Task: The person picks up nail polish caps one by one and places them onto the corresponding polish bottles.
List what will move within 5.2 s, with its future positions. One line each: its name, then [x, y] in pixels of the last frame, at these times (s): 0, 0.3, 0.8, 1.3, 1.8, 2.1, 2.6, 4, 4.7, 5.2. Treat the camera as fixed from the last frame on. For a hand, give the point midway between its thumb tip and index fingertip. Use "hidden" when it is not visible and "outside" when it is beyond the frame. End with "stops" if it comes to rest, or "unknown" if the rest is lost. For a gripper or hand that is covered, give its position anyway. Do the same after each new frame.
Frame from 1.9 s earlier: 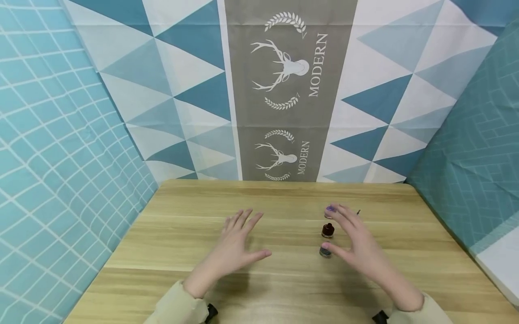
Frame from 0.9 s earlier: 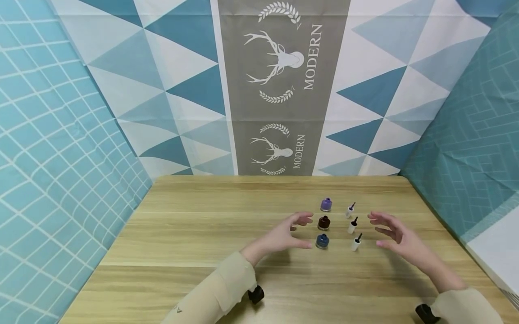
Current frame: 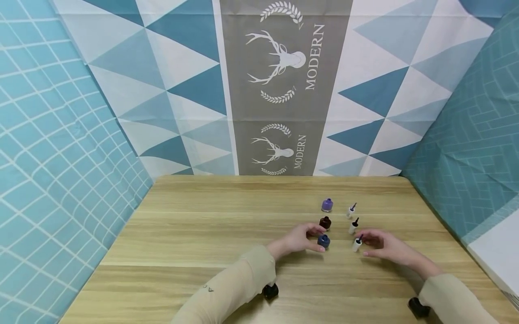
blue nail polish bottle: [324, 241] [324, 241] [323, 242] [315, 244] [301, 242] [294, 239] [288, 236] [280, 221] [290, 220] [291, 220]
white polish cap with blue brush: [357, 244] [357, 244] [358, 244] [358, 244] [357, 240] [356, 233] [354, 220] [328, 187] [323, 194] [317, 199]
left hand: [323, 243] [322, 244] [321, 244] [313, 247] [299, 245] [292, 242] [285, 239] [277, 224] [288, 222] [290, 223]
right hand: [357, 246] [353, 248] [352, 248] [354, 248] [352, 244] [352, 237] [347, 224] [324, 189] [316, 197] [310, 203]

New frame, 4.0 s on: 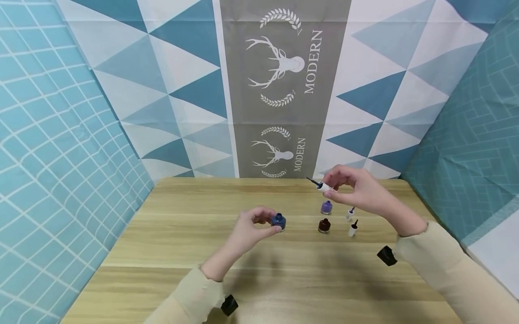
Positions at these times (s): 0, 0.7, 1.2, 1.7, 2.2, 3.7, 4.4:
blue nail polish bottle: [278, 221] [289, 221] [290, 221] [290, 223] [291, 223] [295, 226] [294, 221]
white polish cap with blue brush: [325, 188] [321, 195] [315, 200] [313, 202] [312, 204] [301, 211] [296, 206]
left hand: [276, 225] [287, 223] [289, 224] [289, 225] [290, 226] [293, 227] [292, 221]
right hand: [322, 190] [314, 199] [308, 204] [306, 206] [305, 209] [294, 217] [289, 211]

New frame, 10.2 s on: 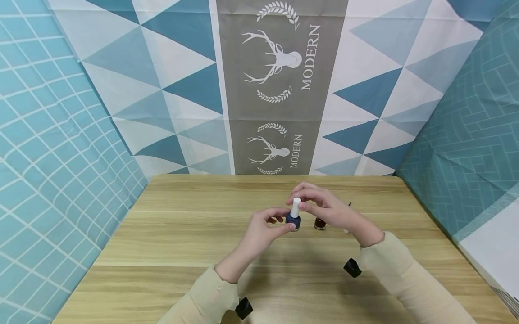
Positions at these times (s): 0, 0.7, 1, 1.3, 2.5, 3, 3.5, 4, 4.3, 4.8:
blue nail polish bottle: [294, 221] [294, 222] [294, 221] [293, 221] [293, 223] [293, 220] [292, 216] [291, 218] [294, 224] [298, 234]
white polish cap with blue brush: [295, 207] [296, 207] [296, 206] [295, 206] [296, 207] [296, 205] [295, 202] [294, 206] [296, 212] [300, 220]
left hand: [291, 220] [291, 221] [291, 222] [291, 222] [291, 221] [291, 220] [290, 218] [290, 220] [291, 225] [295, 234]
right hand: [289, 207] [289, 207] [289, 206] [289, 207] [289, 209] [288, 204] [287, 201] [287, 205] [288, 209] [293, 224]

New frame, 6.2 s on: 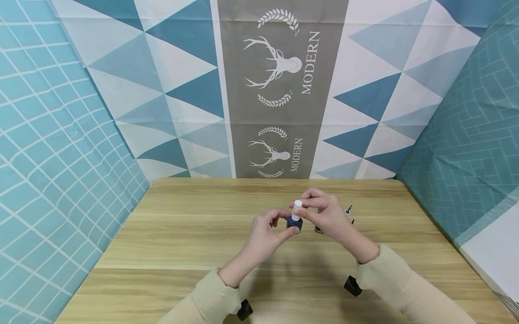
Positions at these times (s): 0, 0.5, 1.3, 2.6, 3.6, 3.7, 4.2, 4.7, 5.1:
blue nail polish bottle: [294, 223] [293, 222] [298, 233] [293, 226] [292, 223] [293, 223] [294, 225] [293, 224] [275, 209]
white polish cap with blue brush: [297, 210] [297, 209] [301, 220] [295, 212] [294, 210] [295, 212] [296, 211] [293, 212] [275, 198]
left hand: [292, 225] [291, 225] [295, 234] [290, 227] [291, 224] [291, 226] [291, 228] [290, 227] [272, 211]
right hand: [289, 212] [289, 211] [292, 225] [286, 215] [285, 212] [285, 212] [287, 216] [284, 214] [302, 197]

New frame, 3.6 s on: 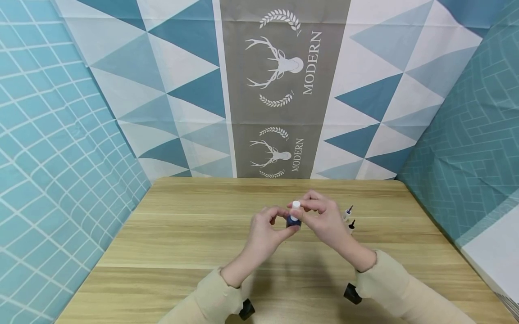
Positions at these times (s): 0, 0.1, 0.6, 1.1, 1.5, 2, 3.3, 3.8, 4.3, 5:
blue nail polish bottle: [294, 222] [294, 223] [296, 225] [294, 224] [276, 209] [249, 194] [229, 199] [230, 205] stops
white polish cap with blue brush: [295, 210] [296, 211] [297, 211] [294, 211] [276, 197] [248, 186] [228, 192] [229, 197] stops
left hand: [292, 224] [293, 226] [293, 227] [291, 227] [274, 210] [246, 196] [225, 199] [225, 205] [226, 206] [232, 212]
right hand: [287, 212] [286, 212] [289, 216] [285, 214] [303, 196] [342, 193] [353, 225] [348, 231] [344, 232] [343, 234]

